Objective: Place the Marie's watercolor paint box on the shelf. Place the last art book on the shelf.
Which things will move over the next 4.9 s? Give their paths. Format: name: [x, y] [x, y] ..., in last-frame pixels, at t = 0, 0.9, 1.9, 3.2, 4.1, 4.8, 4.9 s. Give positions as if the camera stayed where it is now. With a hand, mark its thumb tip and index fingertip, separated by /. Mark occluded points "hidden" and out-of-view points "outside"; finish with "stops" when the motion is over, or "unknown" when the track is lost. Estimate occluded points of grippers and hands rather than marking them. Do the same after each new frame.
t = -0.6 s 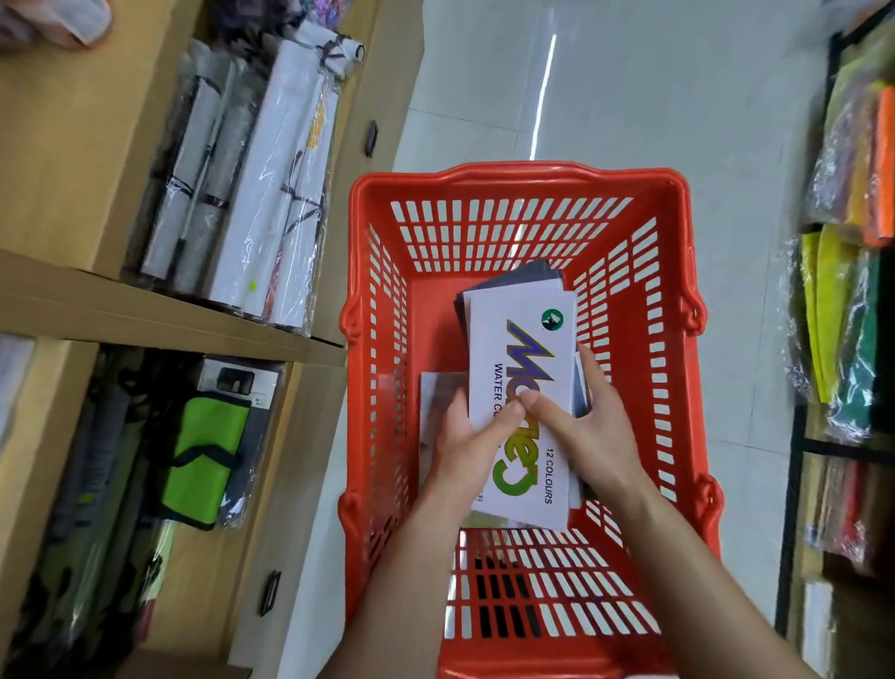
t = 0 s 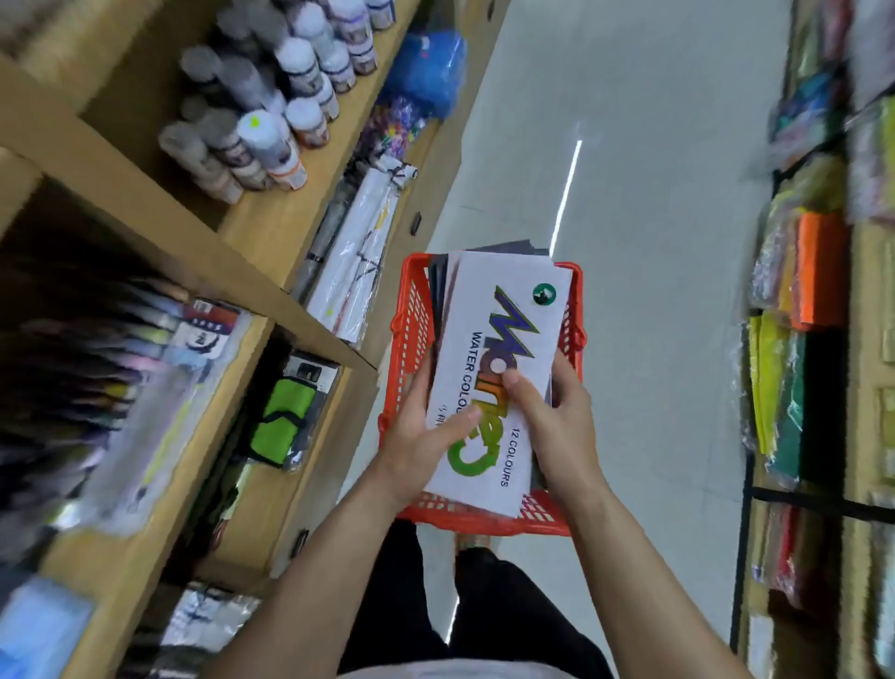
stack of Marie's watercolor paint boxes: [489, 378] outside outside outside hidden hidden hidden

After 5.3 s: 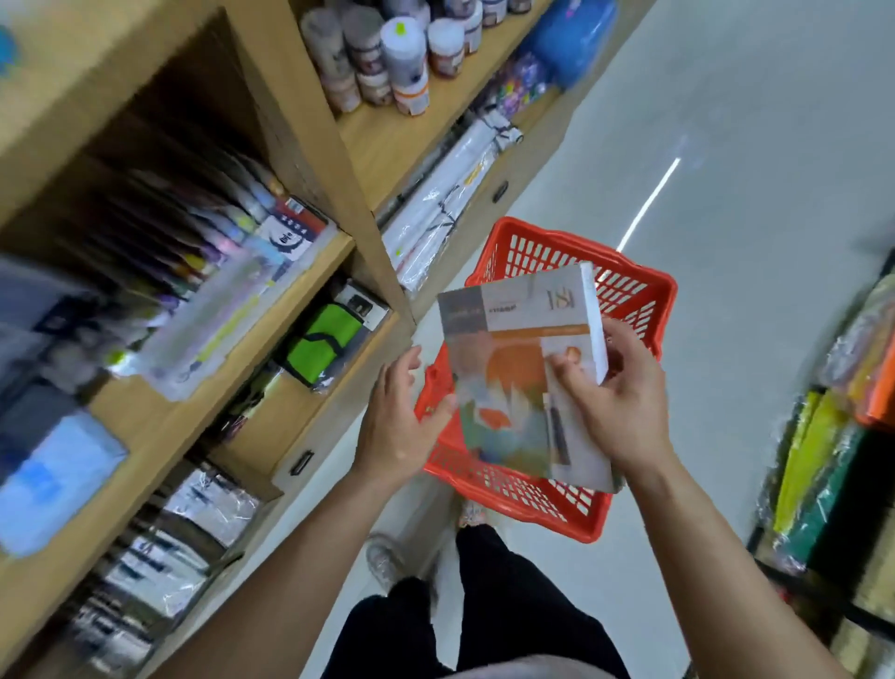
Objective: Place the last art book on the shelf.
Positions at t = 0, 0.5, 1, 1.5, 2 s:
art book with colorful abstract cover: [526, 378] outside outside outside outside
left hand: [454, 396]/[419, 351] outside outside outside outside
right hand: [558, 353]/[573, 324] outside outside outside outside

